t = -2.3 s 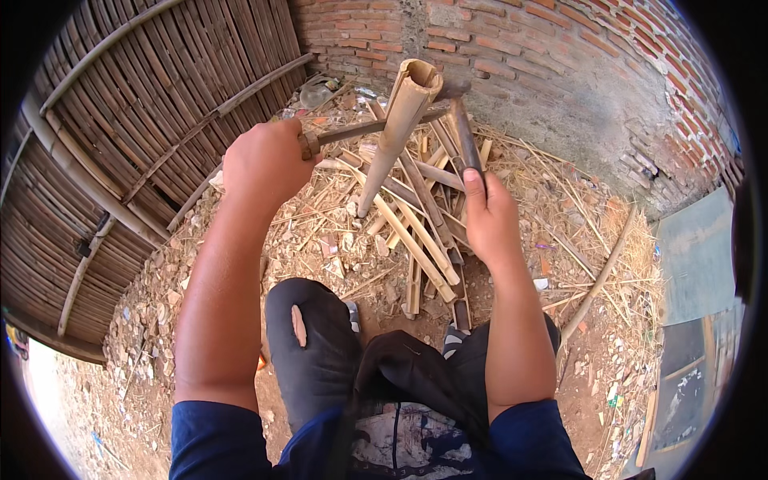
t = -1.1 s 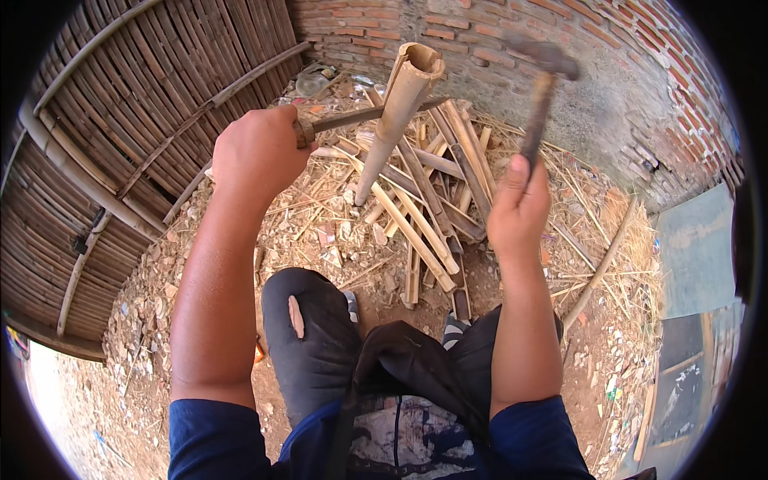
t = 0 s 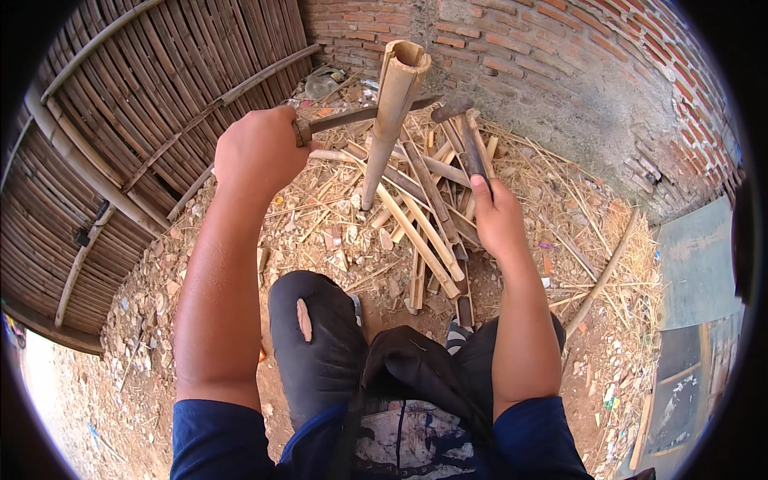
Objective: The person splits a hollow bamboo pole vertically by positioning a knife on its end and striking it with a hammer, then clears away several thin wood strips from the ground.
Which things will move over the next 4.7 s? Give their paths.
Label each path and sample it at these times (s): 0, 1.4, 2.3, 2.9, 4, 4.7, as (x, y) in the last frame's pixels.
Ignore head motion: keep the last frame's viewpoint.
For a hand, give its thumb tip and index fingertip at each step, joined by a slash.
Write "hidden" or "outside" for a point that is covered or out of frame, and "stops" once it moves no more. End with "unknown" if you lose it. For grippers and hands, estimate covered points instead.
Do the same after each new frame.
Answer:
hollow bamboo pole: (389, 118) (399, 124) stops
knife with wooden handle: (336, 120) (348, 125) (350, 126) (363, 124) (350, 127) (353, 124)
ball-peen hammer: (472, 150) (543, 124) (571, 122) (477, 144) (538, 122) (484, 141)
left hand: (311, 145)/(286, 136) (323, 147)/(297, 137) (328, 148)/(303, 141) (340, 146)/(315, 137) (326, 150)/(303, 141) (328, 147)/(303, 140)
right hand: (481, 173)/(483, 194) (512, 163)/(500, 186) (549, 161)/(523, 181) (475, 177)/(479, 192) (532, 160)/(510, 185) (495, 176)/(487, 188)

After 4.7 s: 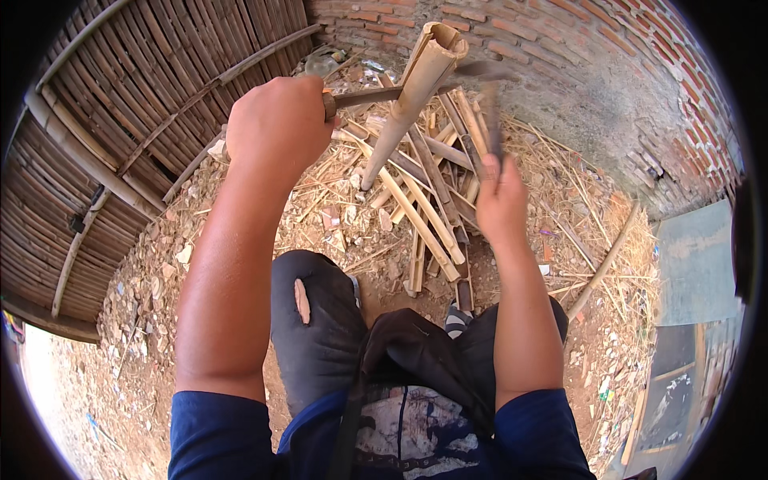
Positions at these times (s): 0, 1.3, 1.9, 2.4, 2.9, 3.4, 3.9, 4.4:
hollow bamboo pole: (409, 103) (400, 102) (414, 106) (419, 110) (408, 105) (382, 94) (371, 92) (379, 97)
knife with wooden handle: (356, 98) (347, 99) (362, 101) (366, 103) (352, 99) (328, 90) (316, 89) (323, 96)
ball-peen hammer: (492, 121) (571, 117) (469, 127) (474, 132) (474, 137) (447, 145) (428, 156) (461, 121)
left hand: (330, 122)/(304, 114) (318, 120)/(297, 114) (333, 122)/(310, 113) (337, 123)/(313, 117) (323, 119)/(299, 108) (304, 114)/(277, 109) (290, 113)/(263, 107) (295, 118)/(270, 112)
right hand: (503, 157)/(493, 170) (549, 143)/(520, 164) (470, 156)/(472, 169) (490, 161)/(487, 172) (474, 167)/(477, 181) (457, 171)/(464, 183) (440, 181)/(453, 194) (465, 154)/(469, 174)

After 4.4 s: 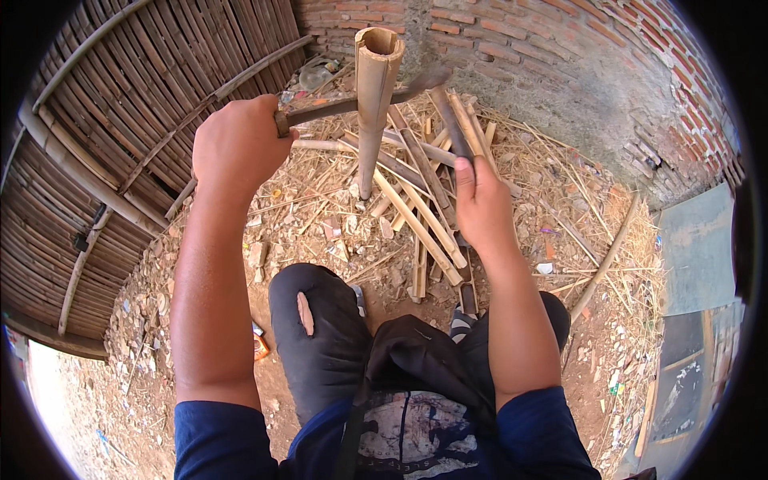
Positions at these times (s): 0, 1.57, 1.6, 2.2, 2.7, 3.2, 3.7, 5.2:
hollow bamboo pole: (372, 109) (375, 113) (376, 111) (376, 113) (436, 112) (440, 116) (442, 115) (455, 135)
knife with wooden handle: (317, 112) (321, 116) (321, 115) (322, 117) (403, 89) (414, 86) (418, 85) (438, 108)
ball-peen hammer: (454, 128) (510, 120) (473, 127) (452, 138) (538, 120) (476, 136) (482, 133) (468, 140)
left hand: (291, 135)/(266, 130) (289, 138)/(267, 132) (292, 137)/(268, 131) (295, 140)/(268, 135) (368, 113)/(333, 88) (405, 106)/(357, 90) (411, 105)/(363, 93) (431, 125)/(390, 108)
right hand: (459, 161)/(465, 180) (482, 160)/(476, 174) (470, 164)/(470, 176) (465, 165)/(461, 182) (537, 156)/(513, 163) (495, 171)/(483, 192) (490, 171)/(476, 196) (481, 178)/(471, 197)

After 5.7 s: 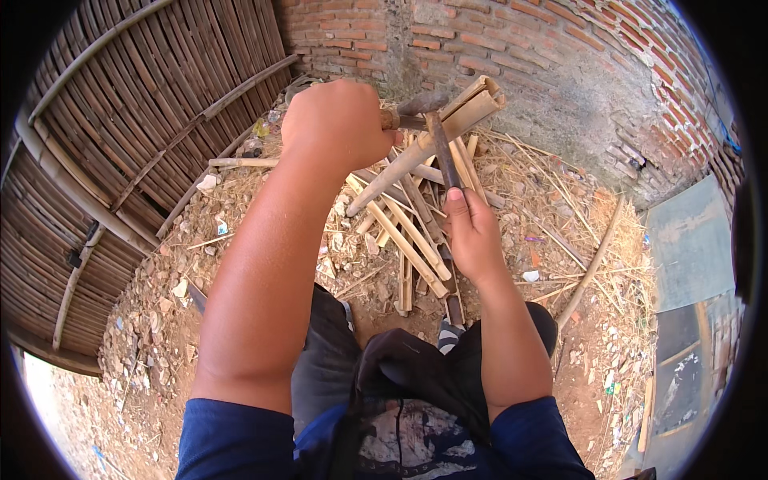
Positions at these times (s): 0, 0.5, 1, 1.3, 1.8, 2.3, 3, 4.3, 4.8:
hollow bamboo pole: (422, 146) (406, 132) (395, 129) (399, 135) (401, 142) (412, 145) (417, 150) (392, 138) (392, 141)
knife with wooden handle: (404, 121) (374, 109) (359, 110) (368, 115) (371, 121) (374, 128) (396, 131) (358, 119) (357, 124)
ball-peen hammer: (444, 154) (448, 150) (456, 142) (448, 143) (424, 154) (417, 165) (453, 143) (427, 163) (430, 152)
left hand: (396, 139)/(358, 123) (371, 127)/(323, 119) (355, 128)/(308, 127) (360, 133)/(318, 130) (365, 139)/(322, 138) (372, 148)/(329, 146) (390, 152)/(348, 142) (357, 138)/(312, 139) (354, 143)/(311, 142)
right hand: (451, 190)/(446, 210) (464, 184)/(459, 210) (466, 184)/(457, 205) (450, 186)/(445, 203) (440, 192)/(441, 201) (425, 198)/(432, 213) (453, 192)/(443, 210) (438, 200)/(442, 207) (437, 191)/(437, 205)

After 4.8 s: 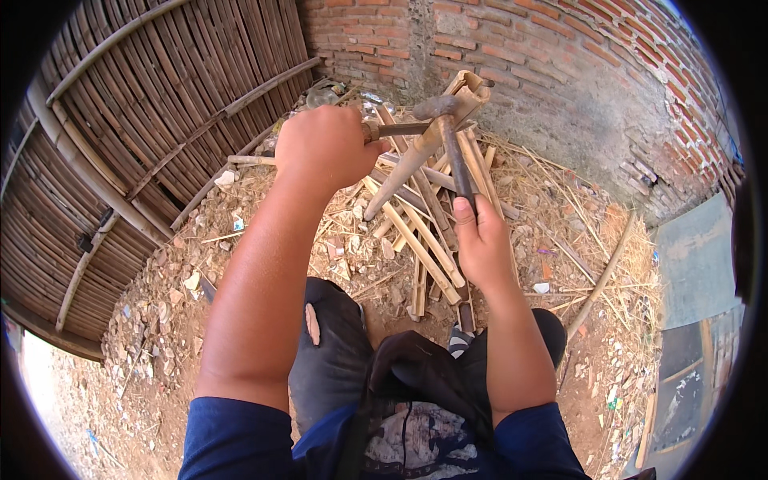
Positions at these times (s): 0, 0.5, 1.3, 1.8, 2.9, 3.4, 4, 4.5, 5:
hollow bamboo pole: (422, 148) (431, 151) (439, 159) (441, 159) (418, 149) (418, 148) (425, 151) (415, 151) (412, 151)
knife with wooden handle: (390, 130) (402, 132) (404, 144) (404, 143) (375, 135) (375, 136) (386, 137) (371, 138) (367, 142)
ball-peen hammer: (457, 161) (460, 155) (435, 169) (437, 172) (491, 148) (518, 152) (455, 163) (426, 176) (427, 171)
left hand: (386, 148)/(344, 144) (398, 149)/(359, 147) (379, 158)/(359, 150) (382, 158)/(362, 145) (347, 152)/(331, 139) (347, 151)/(331, 142) (350, 147)/(344, 141) (340, 152)/(332, 147) (332, 157)/(325, 153)
right hand: (462, 198)/(461, 211) (470, 202)/(466, 215) (445, 207)/(449, 220) (448, 211)/(449, 221) (479, 204)/(473, 214) (499, 208)/(480, 216) (462, 209)/(455, 220) (433, 216)/(438, 229) (434, 214)/(440, 222)

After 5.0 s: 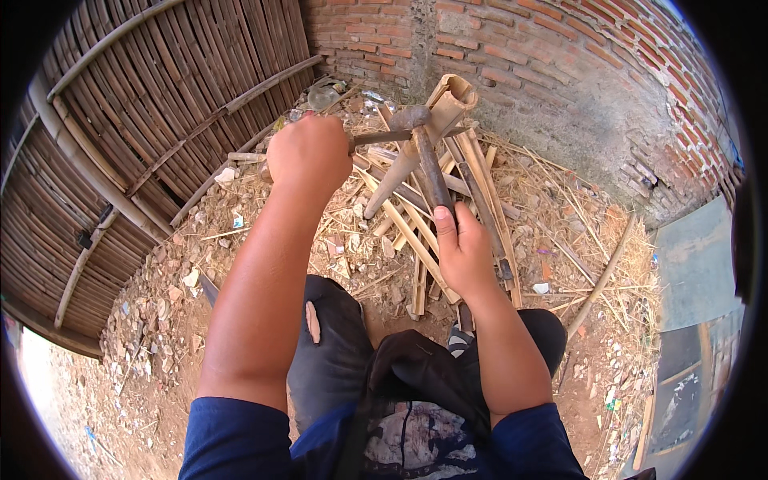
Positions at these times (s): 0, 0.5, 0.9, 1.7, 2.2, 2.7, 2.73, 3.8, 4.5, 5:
hollow bamboo pole: (415, 148) (418, 147) (415, 146) (415, 149) (425, 156) (418, 151) (417, 153) (449, 203) (448, 216) (403, 129)
knife with wooden handle: (370, 138) (372, 139) (367, 139) (371, 139) (378, 150) (372, 142) (371, 142) (404, 208) (376, 249) (350, 156)
ball-peen hammer: (431, 168) (444, 158) (426, 170) (425, 174) (422, 174) (456, 156) (469, 149) (544, 193) (524, 207) (558, 191)
left hand: (334, 152)/(328, 149) (343, 151)/(331, 149) (344, 165)/(327, 151) (346, 165)/(335, 154) (342, 165)/(339, 156) (342, 163)/(338, 155) (343, 165)/(337, 155) (378, 233)/(355, 216) (349, 287)/(322, 267) (314, 215)/(282, 197)
right hand: (438, 211)/(443, 219) (454, 206)/(456, 216) (436, 209)/(443, 217) (427, 217)/(436, 225) (429, 213)/(440, 225) (463, 207)/(465, 221) (472, 206)/(469, 221) (481, 216)/(502, 188) (471, 248)/(475, 205) (522, 211)/(516, 199)

